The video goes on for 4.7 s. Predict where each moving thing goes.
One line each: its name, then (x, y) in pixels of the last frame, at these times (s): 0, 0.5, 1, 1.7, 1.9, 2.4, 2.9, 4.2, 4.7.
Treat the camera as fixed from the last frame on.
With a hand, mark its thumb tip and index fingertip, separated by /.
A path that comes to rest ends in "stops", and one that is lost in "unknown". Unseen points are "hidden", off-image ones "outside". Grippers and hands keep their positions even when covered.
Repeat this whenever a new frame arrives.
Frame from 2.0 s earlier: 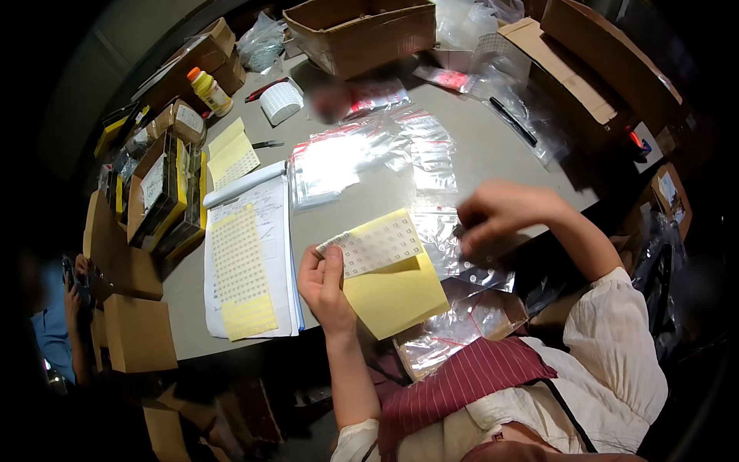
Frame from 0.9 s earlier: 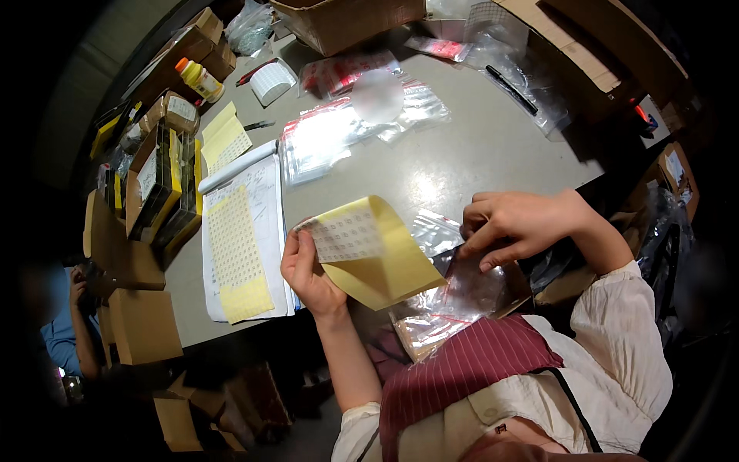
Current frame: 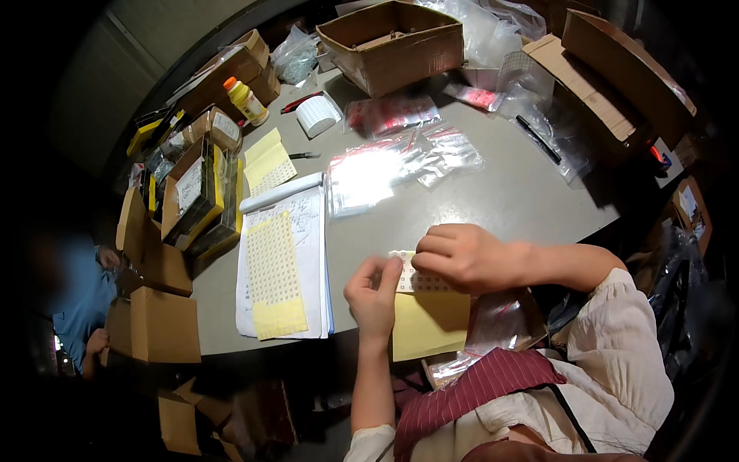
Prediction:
folded yellow sheet with white number stickers: (430, 303) (432, 292) (423, 290) (416, 287) (404, 286) (431, 293) (448, 300) (438, 285) (408, 285)
small clear zip bag: (457, 150) (466, 180) (469, 195) (491, 266) (491, 266) hidden hidden hidden hidden
small clear zip bag: hidden hidden (454, 154) (467, 155) (479, 230) hidden hidden hidden hidden
small clear zip bag: hidden hidden hidden hidden (446, 144) (446, 144) (446, 144) (454, 142) (486, 180)
left hand: (396, 261)/(397, 272) (395, 260)/(397, 269) (383, 260)/(387, 268) (365, 260)/(371, 262) (343, 263)/(350, 255) (385, 258)/(386, 255) (396, 259)/(399, 259) (384, 261)/(390, 260) (341, 266)/(350, 261)
right hand: (439, 269)/(429, 258) (488, 197)/(488, 188) (486, 197)/(494, 177) (484, 162)/(494, 137) (500, 224)/(494, 177) (469, 232)/(470, 217) (416, 259)/(411, 245) (457, 149)/(451, 133) (504, 203)/(483, 168)

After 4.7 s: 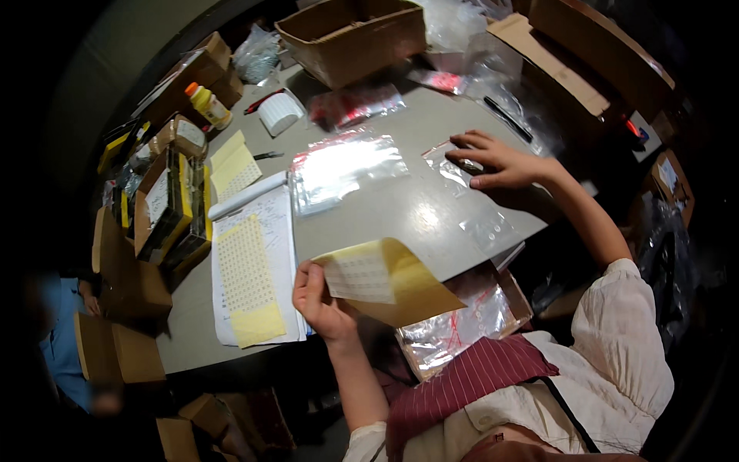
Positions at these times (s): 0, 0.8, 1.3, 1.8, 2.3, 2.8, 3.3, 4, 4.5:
folded yellow sheet with white number stickers: (381, 281) (427, 287) (428, 298) (412, 274) (408, 286) (400, 284) (403, 279) stops
small clear zip bag: hidden (382, 163) (382, 163) (382, 163) (382, 163) (382, 163) (392, 166) (401, 162) (430, 175)
left hand: (310, 268)/(319, 262) (348, 267)/(363, 253) (368, 269)/(375, 249) (388, 255)/(377, 241) (374, 248)/(372, 250) (366, 239)/(366, 250) (355, 238)/(360, 232) (357, 238)/(361, 232) (351, 239)/(356, 234)
right hand: (474, 187)/(450, 154) (435, 256)/(412, 240) (459, 242)/(423, 246) (427, 253)/(415, 226) (418, 237)/(411, 230) (400, 231)/(391, 223) (388, 162)/(390, 154) (389, 157)/(391, 154) (425, 169)/(436, 151)

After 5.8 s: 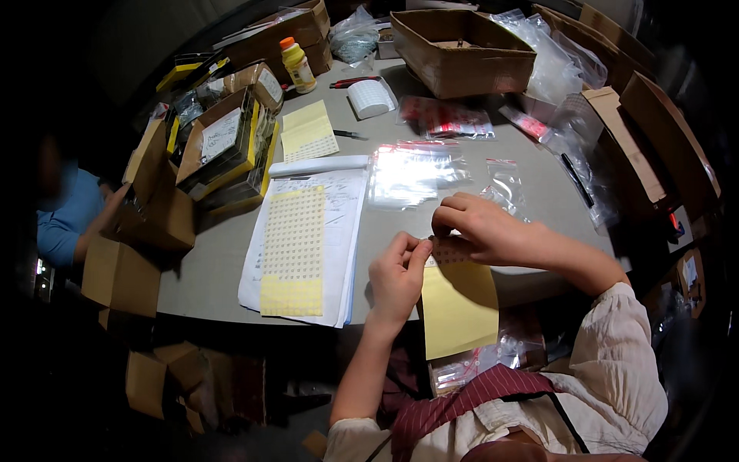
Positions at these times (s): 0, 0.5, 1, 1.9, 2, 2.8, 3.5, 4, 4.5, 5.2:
small clear zip bag: (451, 165) (451, 165) (467, 169) (480, 171) (483, 170) (502, 172) hidden hidden hidden hidden
left hand: (427, 243)/(420, 254) (420, 241)/(416, 254) (421, 241)/(420, 247) (419, 240)/(417, 242) (418, 241)/(416, 244) (414, 241)/(416, 246) (419, 240)/(419, 246) (416, 240)/(416, 245) (408, 238)/(410, 240) (435, 253)/(430, 248)
right hand: (452, 246)/(446, 231) (459, 240)/(445, 227) (462, 164)/(461, 161) (466, 156)/(471, 141) (470, 157)/(475, 142) (447, 260)/(432, 248) (469, 161)/(472, 161) (455, 163)/(454, 147) (480, 183)/(481, 166) (466, 249)/(457, 234)

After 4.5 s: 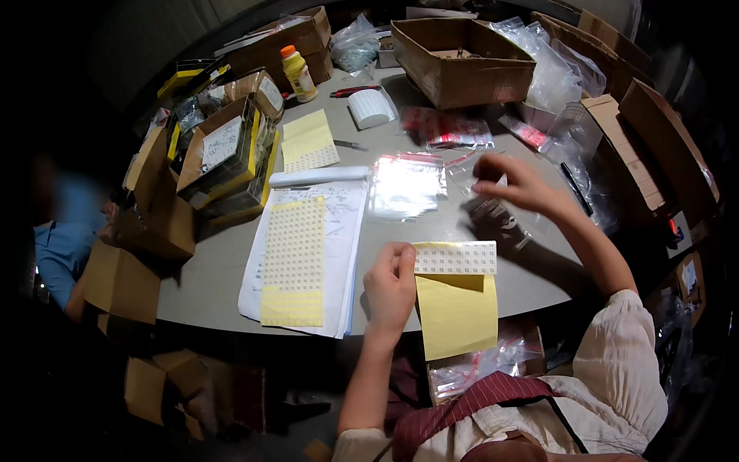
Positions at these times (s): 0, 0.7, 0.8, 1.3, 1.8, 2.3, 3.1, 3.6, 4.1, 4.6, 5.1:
folded yellow sheet with white number stickers: (456, 299) (447, 310) (448, 310) (446, 309) (445, 308) (446, 305) (447, 299) (451, 299) (447, 297) (443, 312) (443, 308)
left hand: (408, 249)/(409, 251) (434, 264)/(430, 259) (436, 264)/(431, 260) (429, 260)/(422, 258) (428, 260)/(421, 257) (429, 259)/(422, 255) (427, 257)/(418, 247) (427, 256)/(419, 247) (422, 255)/(417, 252) (427, 260)/(419, 261) (428, 260)/(420, 260)
right hand: (480, 193)/(481, 177) (465, 260)/(456, 245) (466, 260)/(460, 248) (468, 216)/(467, 206) (480, 172)/(482, 172) (497, 171)/(505, 158) (466, 182)/(463, 168) (513, 191)/(520, 177) (474, 232)/(464, 216) (476, 266)/(469, 256) (486, 240)/(486, 232)

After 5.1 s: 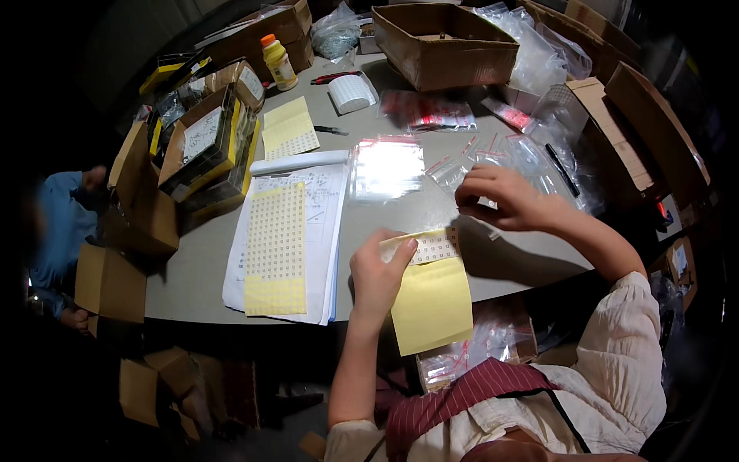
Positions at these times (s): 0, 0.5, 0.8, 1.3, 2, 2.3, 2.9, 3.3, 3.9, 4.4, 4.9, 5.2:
right hand: (471, 220)/(471, 212) (470, 173)/(475, 162) (461, 210)/(459, 196) (474, 241)/(457, 230) (479, 248)/(456, 231) (477, 236)/(462, 215) (459, 245)/(450, 226) (461, 234)/(454, 228) (471, 235)/(465, 219) (469, 234)/(464, 222) (469, 224)/(466, 226) (450, 184)/(452, 182)

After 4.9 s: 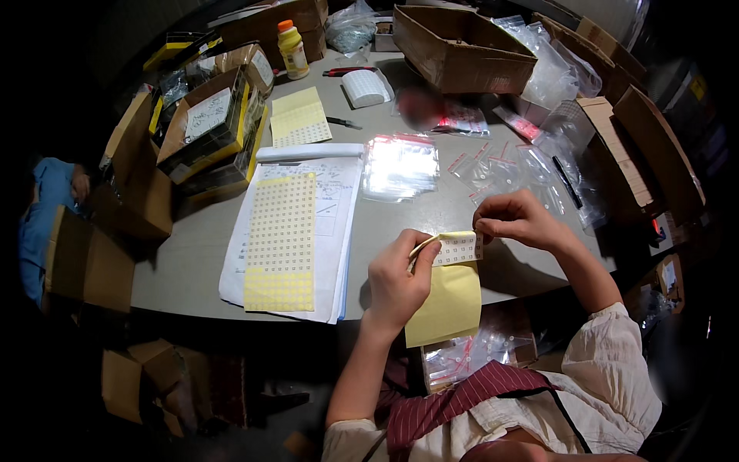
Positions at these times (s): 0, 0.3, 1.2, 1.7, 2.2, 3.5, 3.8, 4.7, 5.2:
folded yellow sheet with white number stickers: (445, 288) (446, 285) (443, 283) (446, 278) (359, 166) (319, 153) stops
flat yellow number sticker sheet: (281, 241) (281, 241) (281, 241) (281, 241) (287, 252) (472, 309) (486, 320) (465, 315) (440, 315)
left hand: (433, 244)/(426, 245) (431, 242)/(424, 242) (425, 238)/(416, 239) (422, 238)/(414, 228) (321, 291)/(267, 264) (454, 285)/(464, 265) (482, 293)/(484, 278) (454, 276)/(458, 263) (419, 278)/(425, 259)
right hand: (483, 227)/(479, 230) (465, 187)/(466, 185) (469, 181)/(468, 171) (490, 233)/(475, 207) (445, 128)/(419, 134) (504, 263)/(516, 235) (509, 272)/(514, 256) (516, 222)/(522, 215) (517, 282)/(511, 270)

